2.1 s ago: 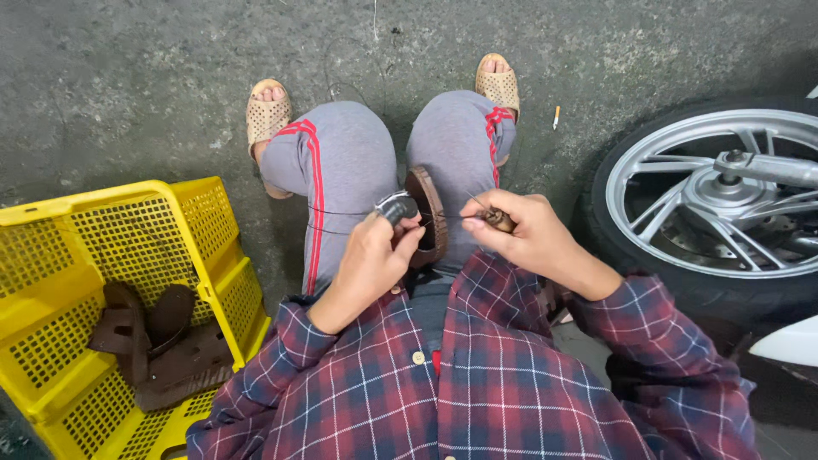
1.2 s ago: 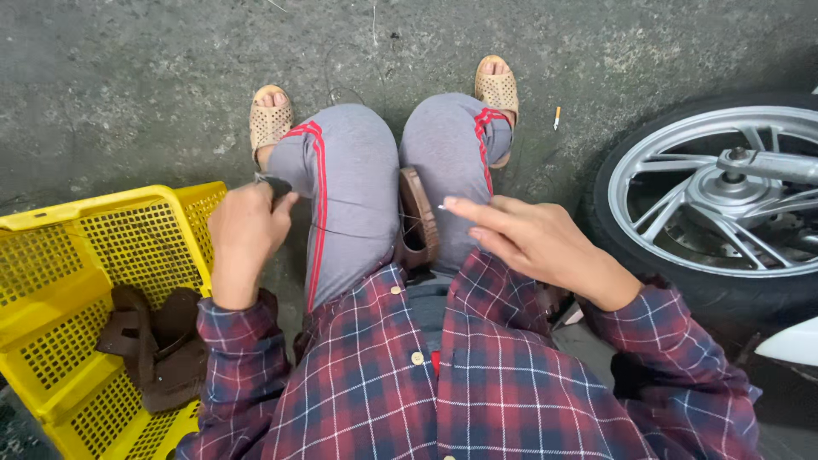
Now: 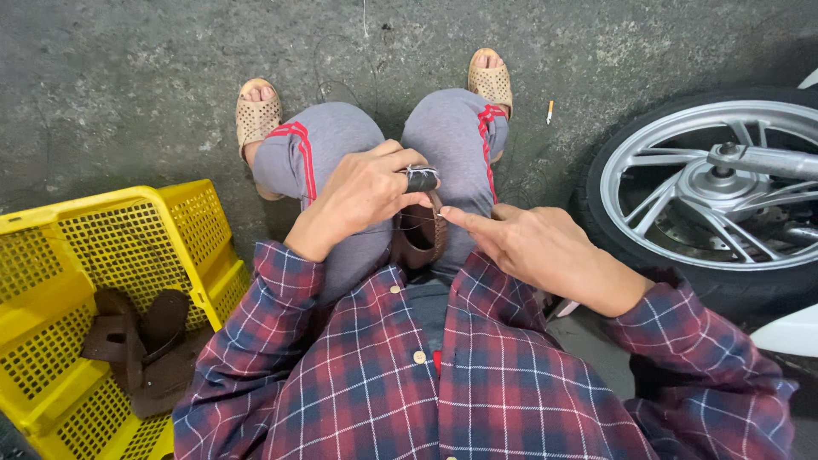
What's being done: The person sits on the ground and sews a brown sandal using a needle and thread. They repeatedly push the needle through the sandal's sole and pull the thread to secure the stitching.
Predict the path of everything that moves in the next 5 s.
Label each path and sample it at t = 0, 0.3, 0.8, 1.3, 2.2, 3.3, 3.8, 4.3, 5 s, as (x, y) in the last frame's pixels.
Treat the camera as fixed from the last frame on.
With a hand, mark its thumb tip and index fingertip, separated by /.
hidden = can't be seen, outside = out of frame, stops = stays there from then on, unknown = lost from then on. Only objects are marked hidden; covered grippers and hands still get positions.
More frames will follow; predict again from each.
wooden-handled sewing awl: hidden hidden hidden hidden (473, 213) (485, 225) (470, 254) (460, 239) (465, 243)
black thread: (412, 227) hidden hidden hidden (330, 233) (336, 223) stops
left hand: (427, 201)/(403, 193) (431, 198)/(403, 193) (430, 189)/(406, 190) (414, 220)/(391, 223) (433, 236)/(432, 228) (424, 229)/(407, 243) (431, 233)/(425, 244) (417, 223)/(422, 239) (416, 224)/(424, 232)
right hand: (479, 235)/(447, 216) (487, 233)/(449, 214) (484, 230)/(448, 212) (473, 226)/(447, 212) (486, 228)/(445, 212) (468, 238)/(458, 222) (454, 258)/(445, 249) (464, 248)/(456, 237) (466, 254)/(463, 252)

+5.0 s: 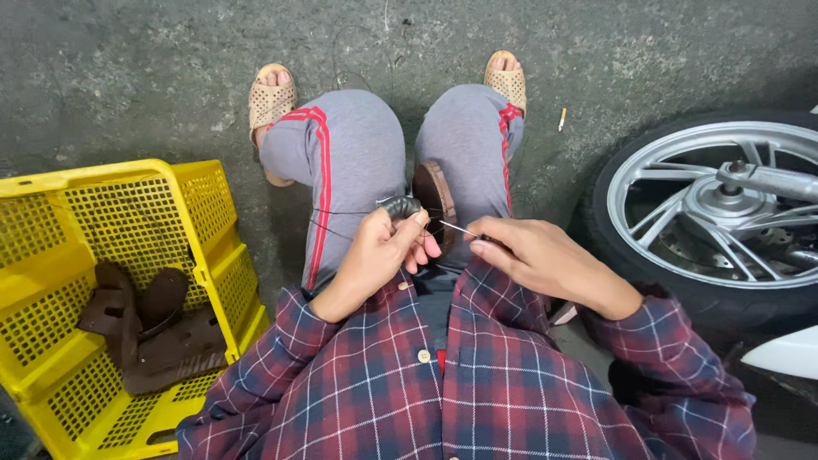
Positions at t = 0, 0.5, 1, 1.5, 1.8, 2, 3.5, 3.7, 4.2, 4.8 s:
brown sandal: (436, 206) (436, 206) (434, 214) (426, 212) (426, 212) (426, 212) (417, 216) (423, 215) (419, 217) (421, 222)
wooden-handled sewing awl: (473, 235) (475, 220) (476, 206) (478, 191) (474, 194) (470, 190) (469, 201) (467, 205) (456, 206) (497, 252)
black thread: (345, 212) (344, 214) (342, 215) (464, 156) (466, 155) (462, 153) (464, 141) (466, 138) (448, 152) (341, 220)
left hand: (424, 214)/(432, 223) (416, 218)/(422, 230) (427, 222)/(415, 220) (365, 153)/(378, 172) (413, 57)/(419, 91) (402, 50)/(413, 82) (375, 293)/(364, 294) (297, 270)/(289, 274) (354, 263)/(337, 259) (169, 152)/(165, 160)
right hand: (473, 246)/(470, 244) (527, 210)/(502, 211) (623, 117)/(595, 88) (460, 220)/(460, 215) (451, 221)/(455, 218) (442, 211)/(451, 201) (455, 219)/(448, 184) (447, 229)/(444, 184) (457, 229)/(432, 198) (486, 261)/(461, 231)

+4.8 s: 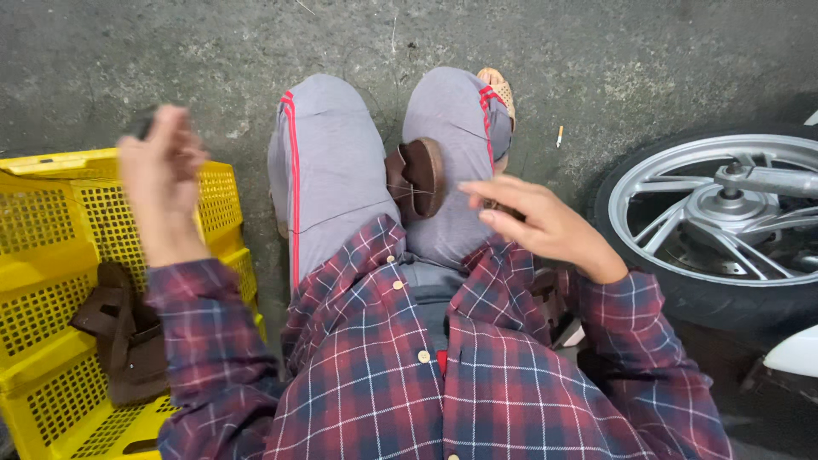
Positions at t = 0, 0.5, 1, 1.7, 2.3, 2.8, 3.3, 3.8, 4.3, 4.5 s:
wooden-handled sewing awl: (495, 204) (476, 198) (481, 200) (477, 195) (475, 191) (472, 197) (484, 202) (506, 226) (502, 221) (500, 218)
black thread: (345, 212) (300, 179) (326, 181) (326, 181) (319, 184) (322, 203) (324, 206) (326, 201) (337, 199) (335, 199)
left hand: (187, 112)/(182, 121) (386, 186)/(386, 161) (446, 201)/(440, 149) (447, 203)/(445, 146) (412, 206)/(401, 211) (426, 200)/(427, 195) (427, 201)/(427, 190) (421, 198)/(412, 201) (441, 208)/(432, 224) (431, 209)/(429, 226)
right hand: (484, 213)/(459, 184) (471, 214)/(446, 189) (480, 209)/(448, 185) (491, 219)/(450, 183) (474, 204)/(447, 189) (472, 207)/(445, 193) (477, 212)/(444, 194) (485, 238)/(475, 210) (461, 225)/(456, 225) (459, 231)/(454, 223)

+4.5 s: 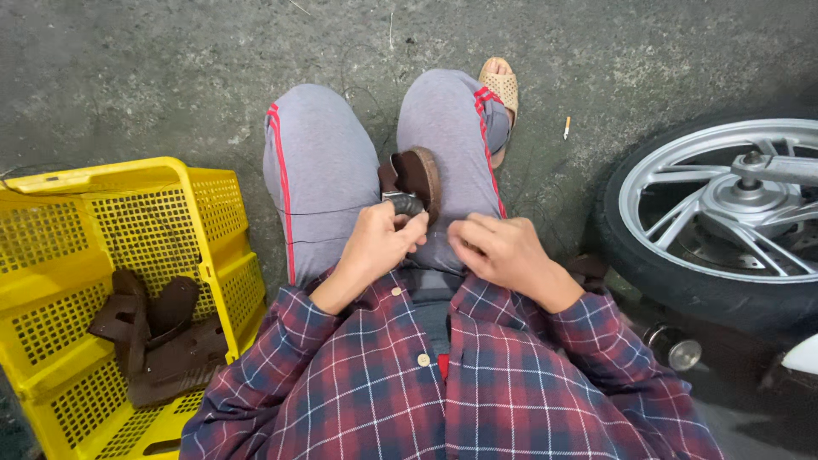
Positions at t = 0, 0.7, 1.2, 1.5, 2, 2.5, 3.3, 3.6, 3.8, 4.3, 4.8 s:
wooden-handled sewing awl: (494, 227) (486, 219) (468, 228) (468, 222) (468, 213) (469, 203) (489, 204) (468, 206) (470, 202) (480, 205) (473, 202)
black thread: (327, 211) (322, 212) (320, 213) (320, 218) (324, 213) (439, 211) (463, 196) (344, 200) (332, 198) (296, 191) (296, 191)
left hand: (425, 217)/(424, 234) (415, 207)/(419, 221) (406, 206)/(413, 229) (404, 216)/(402, 240) (409, 209)/(402, 222) (373, 119)/(381, 146) (346, 213)/(356, 225) (160, 181)/(137, 192) (267, 162)/(255, 151) (436, 180)/(419, 150) (442, 180)/(410, 161)
right hand: (453, 240)/(448, 231) (498, 235)/(487, 219) (478, 241)/(458, 231) (535, 203)/(518, 188) (540, 192)/(538, 159) (446, 218)/(446, 213) (479, 210)/(470, 173) (465, 224)/(445, 195) (468, 219)/(444, 193) (478, 218)/(446, 196) (475, 214)/(442, 193)

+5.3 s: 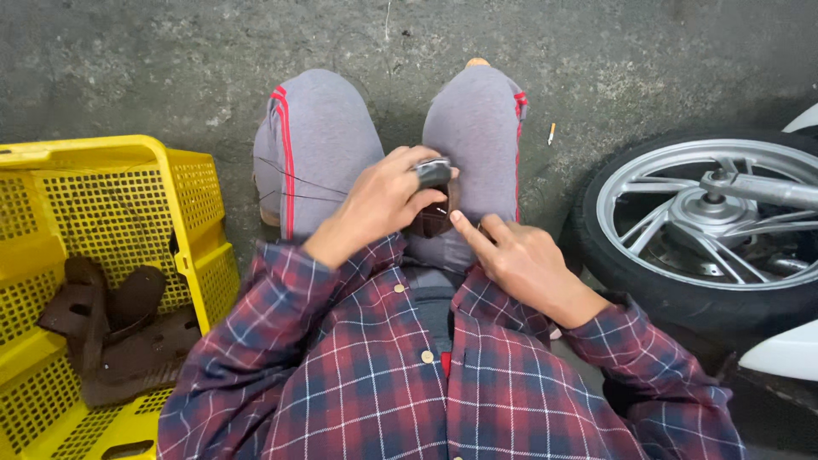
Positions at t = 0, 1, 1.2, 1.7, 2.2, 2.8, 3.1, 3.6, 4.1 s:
brown sandal: (433, 208) (430, 189) (430, 187) (438, 195) (432, 191) (432, 191) (432, 191) (425, 187) (421, 193)
wooden-handled sewing awl: (481, 227) (482, 214) (484, 215) (515, 233) (492, 241) (463, 227) (468, 219) (476, 205) (479, 205)
black thread: (309, 187) (324, 205) (327, 206) (333, 200) (339, 206) (335, 201) (326, 198) (324, 200) (487, 173)
left hand: (451, 195)/(429, 185) (437, 203)/(439, 197) (438, 223)/(436, 221) (432, 190)/(436, 170) (447, 225)/(439, 240) (427, 217)/(431, 228) (420, 207)/(422, 195) (436, 221)/(406, 222) (396, 50)/(401, 101)
right hand: (481, 245)/(456, 220) (475, 227)/(454, 207) (478, 226)/(455, 209) (543, 257)/(509, 222) (463, 243)/(464, 237) (473, 244)/(457, 232) outside/(812, 180) (466, 205)/(472, 199) (451, 211)/(456, 217)

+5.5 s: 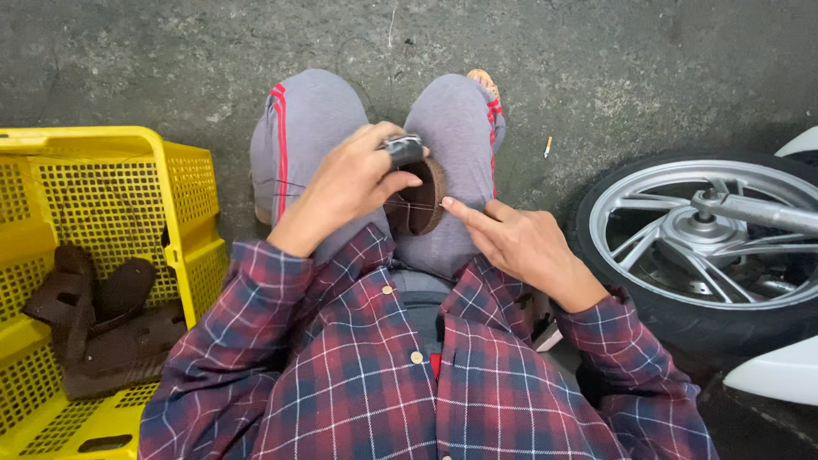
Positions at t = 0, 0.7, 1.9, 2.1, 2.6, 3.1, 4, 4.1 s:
wooden-handled sewing awl: (477, 211) (484, 217) (474, 226) (472, 225) (488, 230) (493, 246) (456, 235) hidden
black thread: (281, 188) (281, 188) (312, 200) (316, 200) (323, 201) stops
left hand: (421, 181)/(394, 170) (441, 185)/(410, 171) (420, 242)/(410, 235) (432, 246)/(436, 240) (432, 230)/(432, 224) (421, 235)/(419, 235) (418, 229)/(419, 244) (413, 228)/(415, 241)
right hand: (476, 225)/(444, 209) (491, 232)/(453, 205) (475, 242)/(449, 218) (475, 240)/(450, 219) (487, 242)/(454, 220) (468, 254)/(465, 231) (463, 250)/(448, 237) (515, 231)/(498, 216)

